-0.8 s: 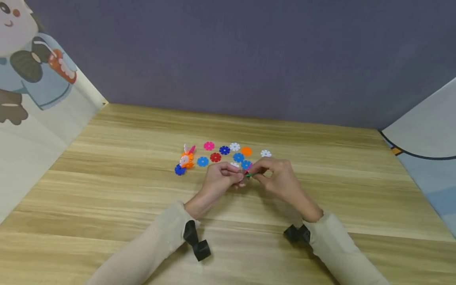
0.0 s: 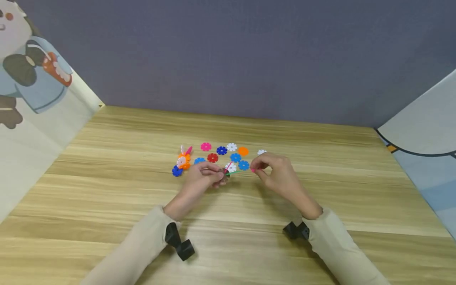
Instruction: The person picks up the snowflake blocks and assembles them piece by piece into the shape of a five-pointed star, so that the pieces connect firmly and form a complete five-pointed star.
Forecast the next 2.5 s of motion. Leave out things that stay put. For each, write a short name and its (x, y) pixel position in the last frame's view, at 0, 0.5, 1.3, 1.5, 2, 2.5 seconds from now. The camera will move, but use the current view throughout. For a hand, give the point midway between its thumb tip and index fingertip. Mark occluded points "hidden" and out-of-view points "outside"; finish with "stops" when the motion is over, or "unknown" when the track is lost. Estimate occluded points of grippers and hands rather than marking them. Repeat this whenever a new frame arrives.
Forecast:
brown, green and pink snowflake cluster: (225, 172) (201, 175) (192, 177) (191, 179) (190, 180) (194, 188)
white snowflake block: (232, 168) (232, 168) (232, 168) (230, 168) (232, 173) (245, 180)
left hand: (224, 175) (196, 179) (185, 181) (183, 181) (184, 180) (194, 172)
right hand: (255, 170) (251, 171) (237, 166) (233, 165) (233, 175) (249, 178)

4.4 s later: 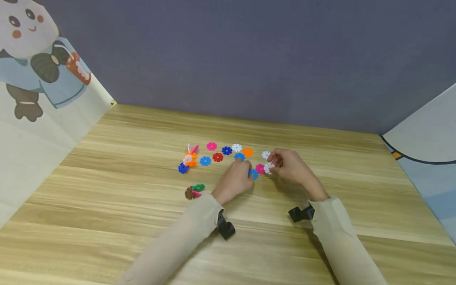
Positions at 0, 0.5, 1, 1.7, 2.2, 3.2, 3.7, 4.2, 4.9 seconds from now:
white snowflake block: (269, 168) (266, 170) (262, 175) (259, 170) (257, 168) (254, 170) (253, 171) (247, 174) (251, 168)
light blue snowflake block: (254, 174) (250, 178) (237, 171) (246, 173) (247, 174) (246, 175) (247, 176) (244, 178) (246, 170)
left hand: (253, 178) (254, 180) (240, 171) (248, 172) (249, 172) (249, 171) (249, 172) (246, 175) (246, 169)
right hand: (272, 167) (270, 170) (267, 175) (263, 170) (260, 169) (257, 171) (255, 172) (251, 174) (255, 169)

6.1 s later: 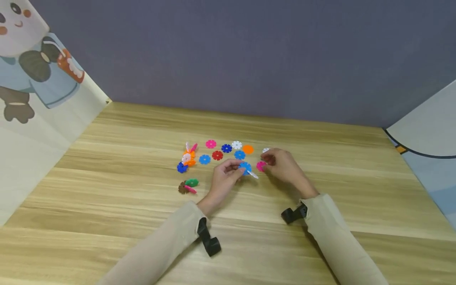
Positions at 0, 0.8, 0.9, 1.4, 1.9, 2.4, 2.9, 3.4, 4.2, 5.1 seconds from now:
white snowflake block: (254, 175) (251, 178) (251, 178) (252, 177) (253, 175) (252, 175) (252, 175) (247, 180) (200, 171) (201, 178)
light blue snowflake block: (245, 169) (245, 170) (245, 170) (245, 170) (245, 170) (243, 170) (243, 170) (238, 173) (191, 170) (190, 177)
pink snowflake block: (261, 166) (261, 166) (260, 165) (258, 166) (254, 167) (251, 167) (253, 166) (246, 171) (198, 165) (199, 174)
left hand: (246, 167) (246, 168) (246, 168) (247, 168) (247, 168) (245, 170) (244, 168) (238, 171) (188, 171) (188, 176)
right hand: (264, 162) (266, 165) (265, 165) (262, 167) (259, 169) (256, 170) (256, 169) (251, 172) stops

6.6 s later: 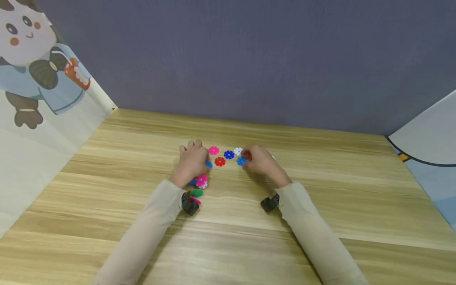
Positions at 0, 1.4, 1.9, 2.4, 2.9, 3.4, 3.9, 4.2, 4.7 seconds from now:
light blue snowflake block: (209, 165) (222, 163) (229, 159) (233, 158) (234, 157) (234, 158) (236, 161) (238, 160) (242, 160)
light blue snowflake block: (242, 161) (247, 167) (246, 158) (247, 157) (246, 157) (244, 157) (245, 158) (245, 155) (248, 151)
left hand: (210, 168) (225, 163) (232, 157) (235, 156) (237, 156) (237, 156) (238, 158) (240, 157) (242, 159)
right hand: (244, 161) (250, 167) (250, 158) (251, 157) (251, 158) (249, 159) (249, 159) (249, 157) (256, 150)

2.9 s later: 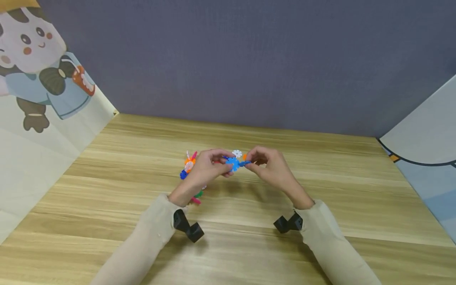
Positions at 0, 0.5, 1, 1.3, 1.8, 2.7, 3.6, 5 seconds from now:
light blue snowflake block: (244, 164) (243, 163) (243, 165) (243, 162) (246, 159) (234, 152) (233, 156) (240, 151)
white snowflake block: (265, 163) (265, 163) (265, 163) (265, 163) (265, 163) (267, 163) (267, 170) (252, 154)
right hand: (248, 165) (246, 165) (246, 165) (246, 164) (253, 157) (266, 160) (271, 169) (254, 158)

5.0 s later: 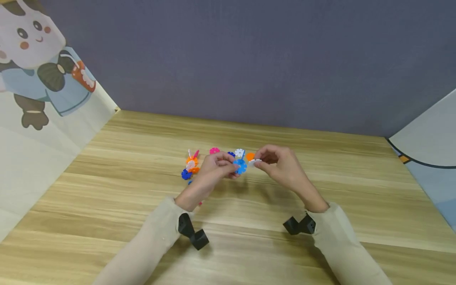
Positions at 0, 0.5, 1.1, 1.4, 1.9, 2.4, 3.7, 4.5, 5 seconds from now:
light blue snowflake block: (240, 166) (241, 171) (240, 177) (240, 178) (237, 180) (238, 190) (242, 193) (236, 181) (229, 172)
light blue snowflake block: (243, 156) (245, 161) (245, 167) (244, 168) (241, 170) (242, 180) (249, 182) (249, 180) (241, 174)
white snowflake block: (255, 161) (254, 166) (251, 174) (250, 174) (247, 176) (245, 186) (252, 191) (247, 193) (237, 184)
left hand: (238, 165) (239, 169) (239, 175) (239, 176) (237, 179) (239, 188) (244, 188) (249, 178) (243, 173)
right hand: (257, 163) (256, 168) (252, 175) (251, 175) (248, 177) (248, 188) (259, 195) (251, 194) (255, 183)

